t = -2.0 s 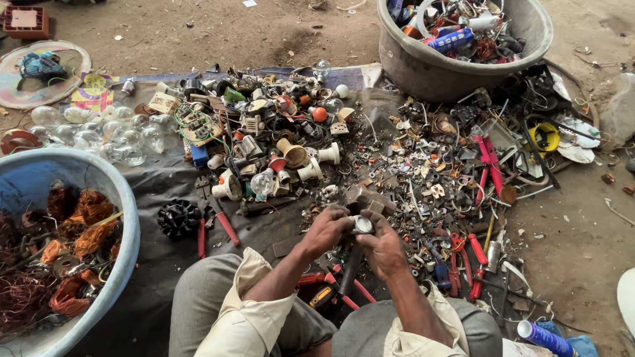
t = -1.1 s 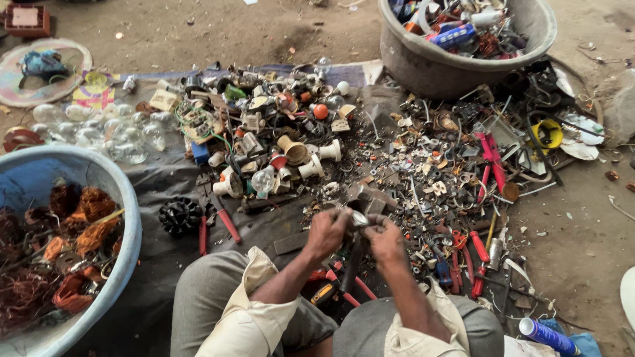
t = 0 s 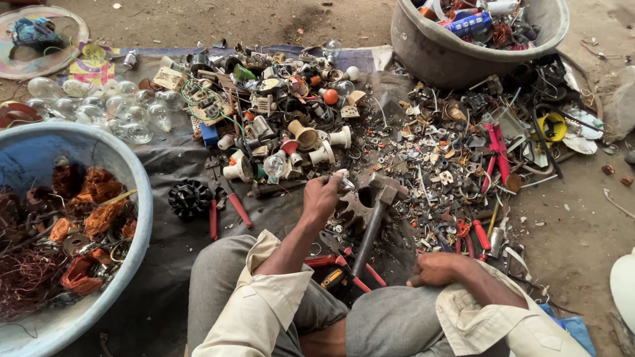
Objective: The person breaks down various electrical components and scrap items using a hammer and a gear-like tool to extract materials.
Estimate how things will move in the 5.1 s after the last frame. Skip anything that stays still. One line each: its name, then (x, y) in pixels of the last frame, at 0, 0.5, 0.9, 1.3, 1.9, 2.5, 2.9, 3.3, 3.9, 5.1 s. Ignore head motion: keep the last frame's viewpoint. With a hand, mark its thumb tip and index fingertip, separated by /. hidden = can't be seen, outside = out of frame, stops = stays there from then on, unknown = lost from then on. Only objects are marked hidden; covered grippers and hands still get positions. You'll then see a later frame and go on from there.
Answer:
round metal cap: (342, 178) (342, 180) (366, 206) (367, 214) (362, 215) hidden hidden hidden hidden hidden
wooden-handled knife: hidden hidden (368, 227) hidden hidden (355, 224) (361, 213) (363, 225) (359, 224) (404, 193)
left hand: (339, 174)/(341, 189) (340, 175)/(346, 182) (360, 208)/(360, 209) (364, 224)/(358, 220) (345, 198)/(343, 194) (349, 197)/(346, 192) (352, 196)/(350, 196) (354, 199)/(352, 196) (342, 205)/(345, 199) (333, 183)/(333, 186)
right hand: (408, 285)/(416, 287) (414, 275)/(421, 268) (375, 214)/(372, 202) (366, 217)/(366, 210) (368, 218)/(367, 204) (361, 211)/(370, 215) (358, 212)/(358, 199) (359, 215)/(358, 203) (372, 205)/(363, 202) (413, 174)/(414, 174)

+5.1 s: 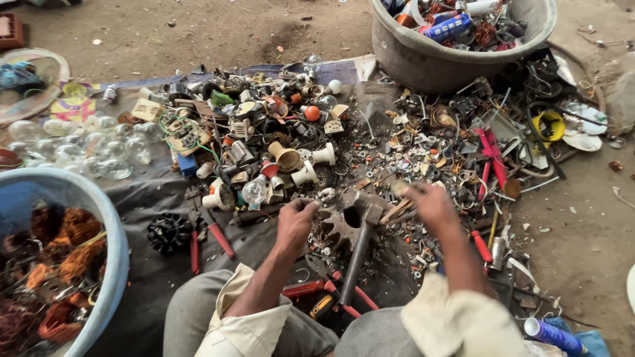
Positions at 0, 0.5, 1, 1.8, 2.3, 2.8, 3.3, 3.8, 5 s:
thin grey metal disc: hidden hidden (315, 230) (11, 259) stops
small shiny round plate: hidden hidden hidden (327, 233) hidden hidden hidden hidden (455, 150)
wooden-handled knife: (396, 210) (395, 194) (388, 178) (434, 213) (481, 250) (509, 352) (480, 338) (475, 335) hidden
left hand: (319, 205)/(321, 207) (329, 204)/(332, 208) (302, 187)/(323, 196) (298, 192)/(339, 198) (384, 295)/(388, 290) (396, 268)/(401, 255) (398, 295)/(407, 275) (411, 334)/(427, 309) (343, 239)/(340, 225)
right hand: (403, 190)/(406, 189) (397, 182)/(398, 185) (392, 168)/(396, 167) (322, 244)/(326, 221) (509, 237)/(529, 221) (554, 324)/(572, 286) (524, 311)/(540, 276) (513, 307)/(527, 274) (361, 226)/(359, 221)

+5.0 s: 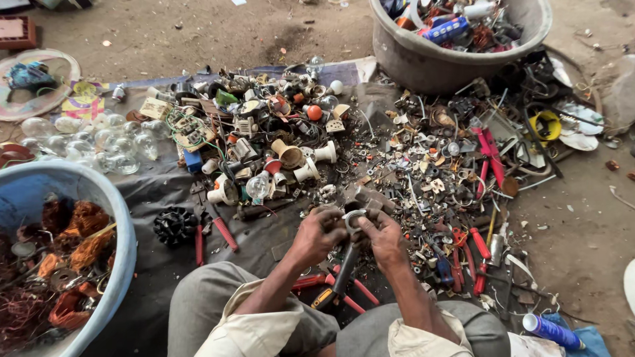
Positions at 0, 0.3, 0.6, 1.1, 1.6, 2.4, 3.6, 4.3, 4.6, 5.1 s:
round metal cap: (354, 219) (353, 234) (346, 230) (316, 207) (303, 204) (320, 210) (311, 202) (327, 219) (326, 216) (347, 218)
small green screwdriver: hidden hidden hidden hidden (377, 262) (344, 225) (335, 221) (342, 228) (345, 222) (366, 223)
metal hammer: (350, 260) (350, 260) (350, 260) (350, 237) (351, 223) stops
left hand: (343, 229)/(340, 216) (343, 220)/(343, 224) (345, 217)/(333, 201) (306, 197)/(297, 192) (294, 193)/(285, 185) (312, 199)/(306, 191) (317, 214)/(314, 189) (324, 226)/(320, 200) (319, 211)/(312, 192) (325, 200)/(327, 199)
right hand: (360, 218)/(358, 213) (360, 214)/(356, 220) (355, 219)/(354, 218) (351, 260)/(359, 261) (388, 273)/(388, 260) (348, 233)/(340, 238) (341, 233)/(337, 247) (343, 238)/(334, 244) (349, 230)/(343, 237) (352, 223)/(347, 223)

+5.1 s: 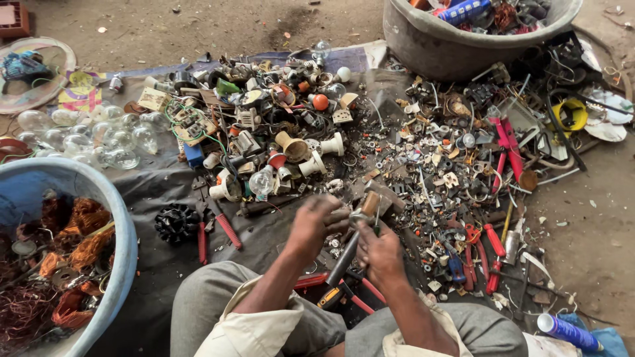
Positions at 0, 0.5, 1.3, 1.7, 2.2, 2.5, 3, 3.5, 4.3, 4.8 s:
round metal cap: (357, 218) (329, 207) (328, 212) (328, 214) (326, 215) (332, 221) (325, 213) (340, 226) hidden hidden
wooden-handled knife: (370, 204) (332, 197) (335, 199) (333, 199) (330, 201) (334, 202) hidden hidden (303, 257) hidden
small green screwdriver: (377, 223) (359, 216) (346, 230) (342, 230) (343, 231) (342, 238) (362, 242) (359, 232) (402, 238) (385, 217)
left hand: (332, 200)/(335, 198) (327, 203)/(333, 196) (324, 213)/(332, 213) (329, 207)/(327, 203) (325, 209)/(325, 206) (329, 209)/(326, 209) (318, 196)/(317, 195) (332, 204)/(340, 206) (316, 213)/(311, 210) (313, 238)/(309, 236)
right hand: (362, 224)/(357, 223) (362, 229)/(352, 226) (349, 237)/(344, 234) (346, 236)/(341, 244) (348, 237)/(343, 239) (345, 239)/(337, 242) (366, 224)/(359, 230) (341, 234)/(340, 229) (390, 234)/(391, 230) (381, 221)/(371, 227)

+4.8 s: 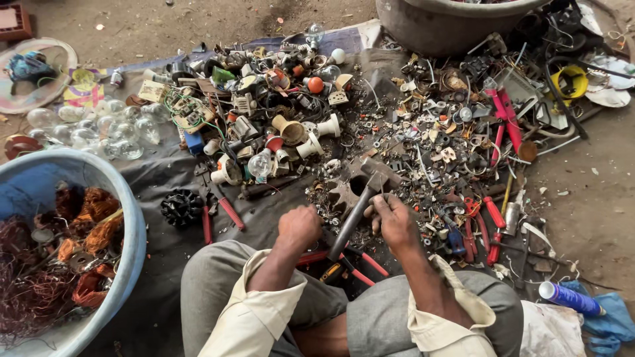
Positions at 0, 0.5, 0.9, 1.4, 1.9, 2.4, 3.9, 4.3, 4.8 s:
small green screwdriver: (382, 195) (376, 194) (371, 194) (360, 209) (359, 209) (355, 207) stops
small white socket piece: hidden hidden hidden hidden hidden (329, 152) (340, 195) stops
white lamp holder: (310, 147) (310, 147) (310, 147) (306, 125) (303, 104) (311, 112) stops
left hand: (315, 219)/(311, 217) (318, 196)/(322, 187) (119, 156)/(83, 159) (323, 147)/(332, 133) (303, 110)/(287, 102) (324, 155)/(322, 161) (340, 198)/(343, 203) stops
right hand: (379, 198)/(369, 205) (373, 199)/(366, 207) (368, 199)/(361, 209) (354, 211)/(351, 217) (351, 211)/(349, 217) (349, 211)/(348, 214) (356, 205)/(354, 206) stops

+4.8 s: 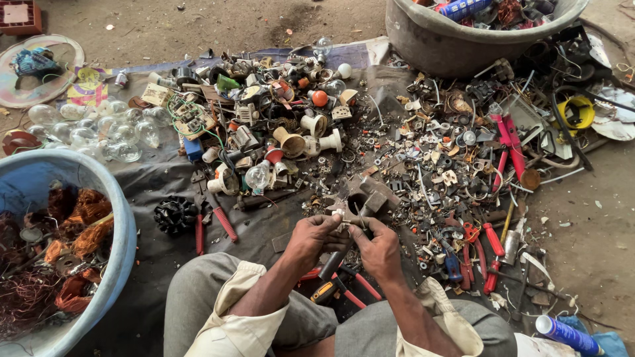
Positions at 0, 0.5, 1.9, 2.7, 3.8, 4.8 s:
small green screwdriver: (355, 225) (358, 225) (355, 225) (354, 226) (366, 214) (372, 216)
left hand: (336, 214)/(341, 225) (336, 214)/(342, 225) (339, 218)/(337, 226) (339, 219)/(337, 225) (327, 210)/(335, 220) (331, 175)/(329, 176)

